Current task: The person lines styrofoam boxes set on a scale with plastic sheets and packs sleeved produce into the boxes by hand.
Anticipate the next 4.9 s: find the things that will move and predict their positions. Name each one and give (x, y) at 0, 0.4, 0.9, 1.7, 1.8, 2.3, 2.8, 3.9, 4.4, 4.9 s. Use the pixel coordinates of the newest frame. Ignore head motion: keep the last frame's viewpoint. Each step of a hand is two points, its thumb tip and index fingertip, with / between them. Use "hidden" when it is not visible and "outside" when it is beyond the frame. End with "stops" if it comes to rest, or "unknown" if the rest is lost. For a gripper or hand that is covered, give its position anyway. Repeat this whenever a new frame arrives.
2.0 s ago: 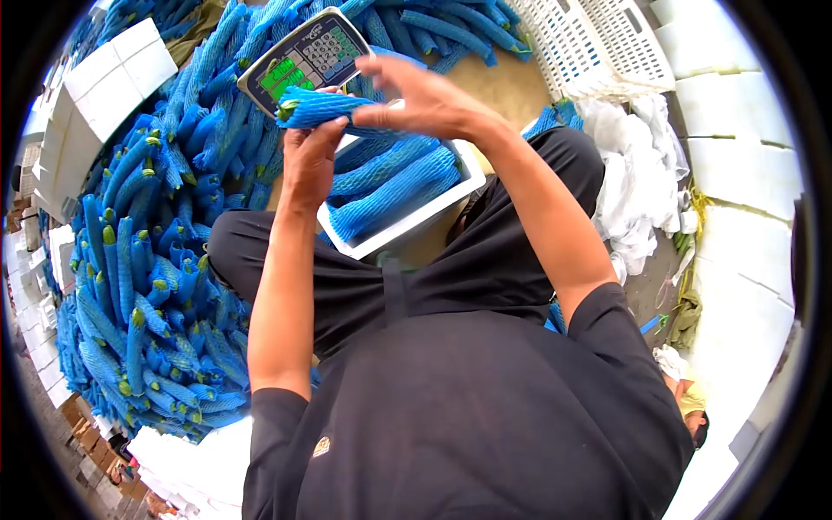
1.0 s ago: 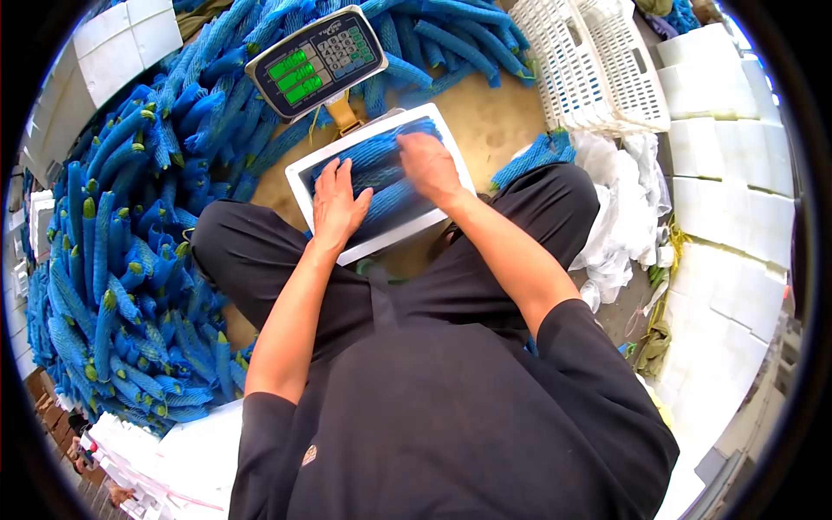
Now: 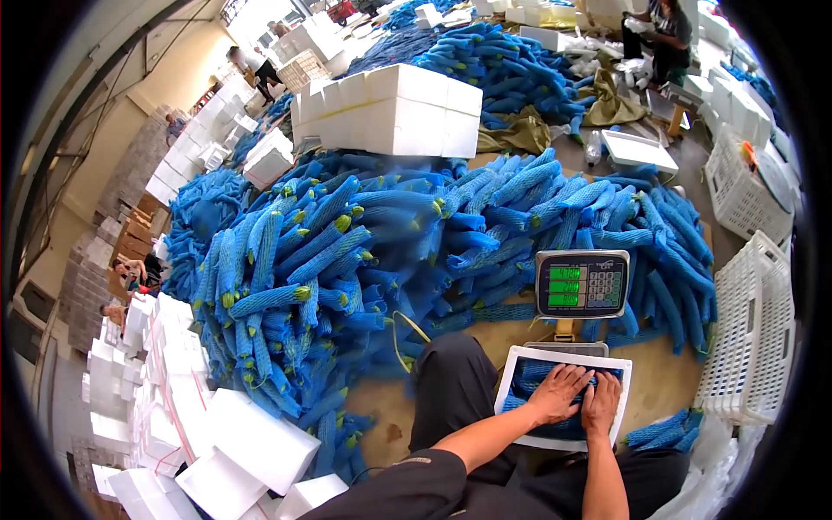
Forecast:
white styrofoam box: (563, 399) (563, 399) (563, 399) (563, 399) (567, 395) (566, 390) (566, 393) (725, 477) hidden outside
gourd in blue mesh sleeve: (559, 377) (562, 376) (563, 375) (567, 378) (567, 378) (567, 367) (569, 369) hidden hidden outside
left hand: (577, 405)/(591, 369) (582, 399)/(593, 368) (582, 401)/(592, 369) (579, 405)/(589, 372) (578, 403)/(587, 373) (516, 384)/(504, 376) (516, 390)/(509, 382) (716, 389)/(722, 370) outside outside
right hand: (591, 389)/(599, 376) (591, 388)/(598, 374) (590, 386)/(596, 372) (609, 397)/(629, 378) (611, 402)/(633, 383) (616, 403)/(621, 397) (613, 408)/(620, 401) unknown

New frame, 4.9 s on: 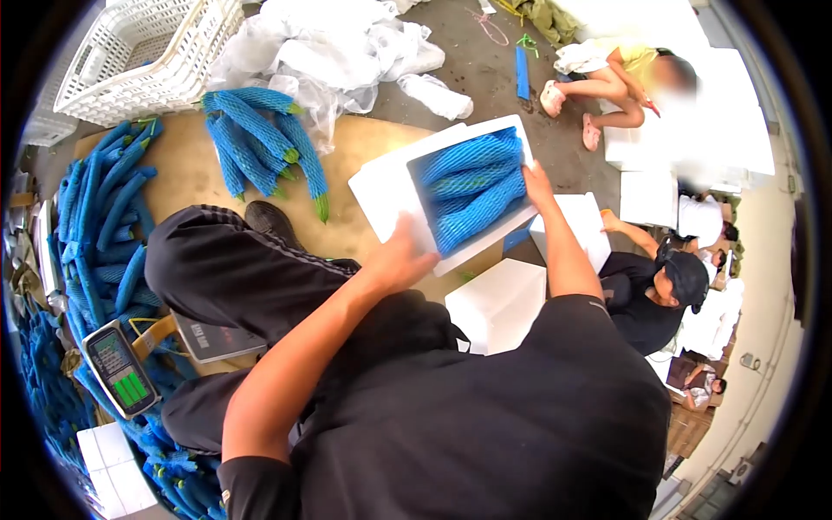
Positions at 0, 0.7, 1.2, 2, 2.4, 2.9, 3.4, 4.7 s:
white styrofoam box: (462, 195) (446, 165) stops
white styrofoam box: (415, 503) (415, 503) (415, 503) (415, 503) (415, 503) (415, 503) (414, 505) (177, 388)
left hand: (435, 257)/(394, 210) (297, 393)/(286, 368) (294, 439)/(287, 425) (276, 444)/(277, 426) (319, 471)/(314, 466) (290, 478)/(283, 472) outside (206, 469)/(193, 461)
right hand: (521, 163)/(523, 161) (488, 115)/(486, 105) (327, 377)/(335, 366) (297, 404)/(297, 379) (291, 449)/(282, 428) (215, 415)/(228, 406) (193, 335)/(190, 325) (261, 488)/(263, 474)

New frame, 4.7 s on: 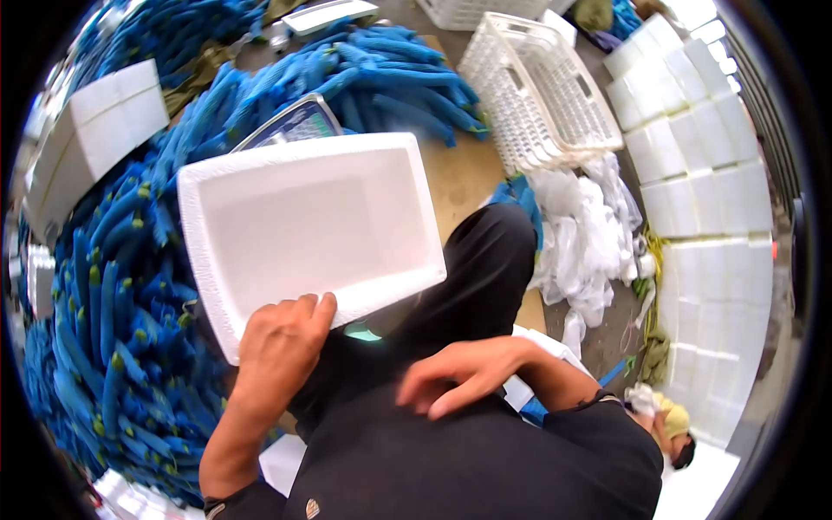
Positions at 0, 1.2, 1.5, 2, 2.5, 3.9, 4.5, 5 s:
white styrofoam box: (312, 237) (378, 236) (375, 226) (384, 229) (390, 227) (364, 234) (360, 247) (360, 247)
white plastic-wrapped bundle: hidden (550, 255) (550, 255) (550, 255) (552, 253) (530, 171) (368, 270) (403, 245)
left hand: (311, 323)/(318, 305) (360, 298)/(372, 278) (361, 288)/(371, 267) (372, 285)/(382, 268) (381, 282)/(390, 265) (361, 294)/(363, 266) (368, 303)/(367, 296) (303, 325)/(293, 314)
right hand: (433, 417)/(411, 406) (493, 369)/(482, 388) (575, 210)/(566, 207) (550, 252)/(567, 257) (553, 253)/(568, 266) (543, 207)/(546, 175) (384, 281)/(370, 256) (400, 265)/(398, 239)

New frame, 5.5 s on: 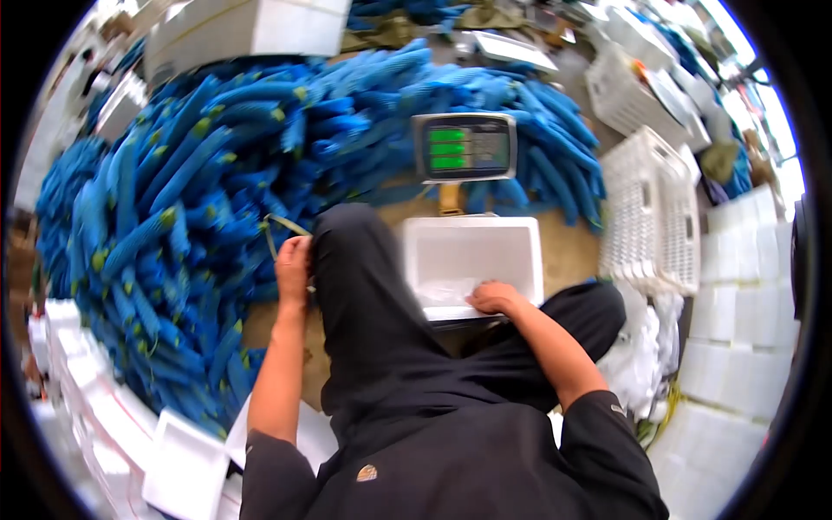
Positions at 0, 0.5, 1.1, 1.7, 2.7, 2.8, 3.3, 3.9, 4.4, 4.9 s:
white styrofoam box: (472, 266) (472, 266) (472, 266) (472, 266) (483, 255) (483, 254) (483, 252) (466, 276) stops
pair of gourds in blue mesh sleeves: hidden hidden hidden hidden (494, 166) (493, 168) (491, 161) (581, 174) (462, 254) (449, 258)
left hand: (305, 240)/(309, 240) (311, 225)/(323, 226) (304, 209)/(316, 211) (338, 199)/(351, 206) (497, 271)/(505, 252) (496, 269)/(504, 251) (501, 270)/(507, 253) (459, 321)/(471, 308) (443, 352)/(444, 339) (449, 332)/(456, 325)
right hand: (466, 298)/(478, 299) (455, 299)/(465, 301) (451, 311)/(463, 302) (508, 335)/(511, 304) (499, 194)/(507, 187) (498, 190)/(504, 187) (486, 177)/(495, 172) (595, 219)/(599, 199) (486, 267)/(472, 243) (464, 277)/(465, 267)

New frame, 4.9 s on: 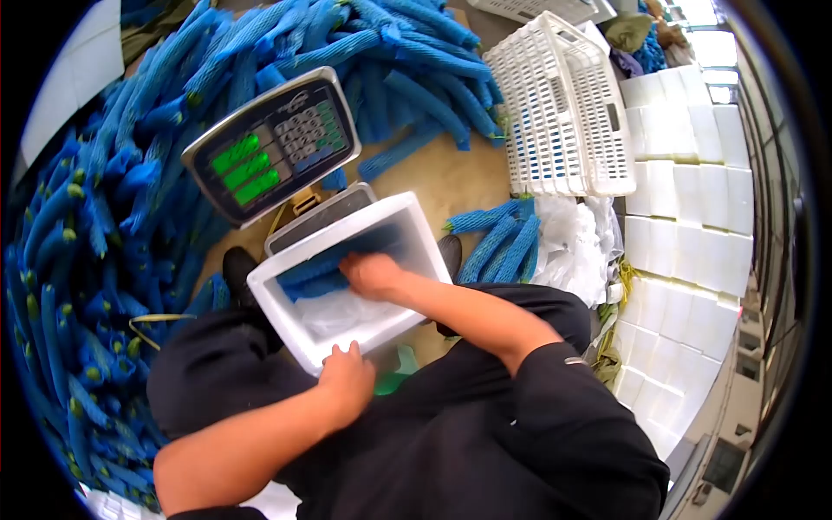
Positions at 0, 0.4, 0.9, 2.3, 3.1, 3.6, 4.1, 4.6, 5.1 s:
gourd in blue mesh sleeve: (429, 104) (429, 104) (420, 80) (353, 294) (352, 299) (357, 287) (348, 285) (336, 286) (355, 277)
left hand: (359, 384)/(364, 363) (373, 372)/(387, 348) (373, 337)/(380, 314) (370, 402)/(380, 383) (369, 393)/(372, 378) (367, 395)/(373, 379) (374, 386)/(382, 368) (377, 386)/(387, 367) (387, 383)/(397, 357)
right hand: (351, 288)/(349, 272) (406, 117)/(411, 102) (433, 91)/(437, 72) (363, 295)/(346, 281) (385, 296)/(365, 278) (377, 288)/(371, 271) (356, 294)/(349, 273) (352, 291)/(348, 270) (410, 125)/(413, 122)

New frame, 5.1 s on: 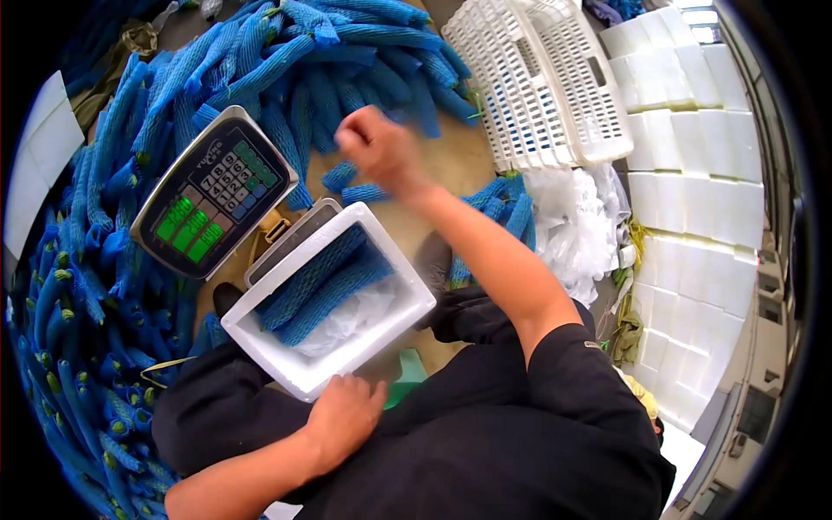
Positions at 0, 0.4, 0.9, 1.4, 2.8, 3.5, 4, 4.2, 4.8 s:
gourd in blue mesh sleeve: (383, 192) (388, 198) (385, 185) (343, 289) (344, 341) (343, 328) stops
gourd in blue mesh sleeve: (354, 165) (354, 165) (365, 171) (308, 251) (324, 324) (335, 313) stops
gourd in blue mesh sleeve: (266, 71) (266, 71) (266, 71) (266, 71) (266, 71) (258, 77) (281, 85) (280, 69) (281, 20)
left hand: (370, 410)/(378, 383) (349, 394)/(364, 366) (351, 388)/(363, 360) (355, 423)/(367, 398) (360, 402)/(365, 374) (355, 369)/(367, 344) (346, 352)/(354, 327) (354, 353)/(360, 328) (358, 338)/(370, 316)
right hand: (341, 138)/(345, 134) (399, 206)/(389, 192) (393, 200)/(380, 183) (380, 290)/(351, 260) (337, 313)/(330, 291) (269, 76)/(255, 64) (298, 98)/(302, 79) (297, 74)/(303, 56) (283, 45)/(303, 29)

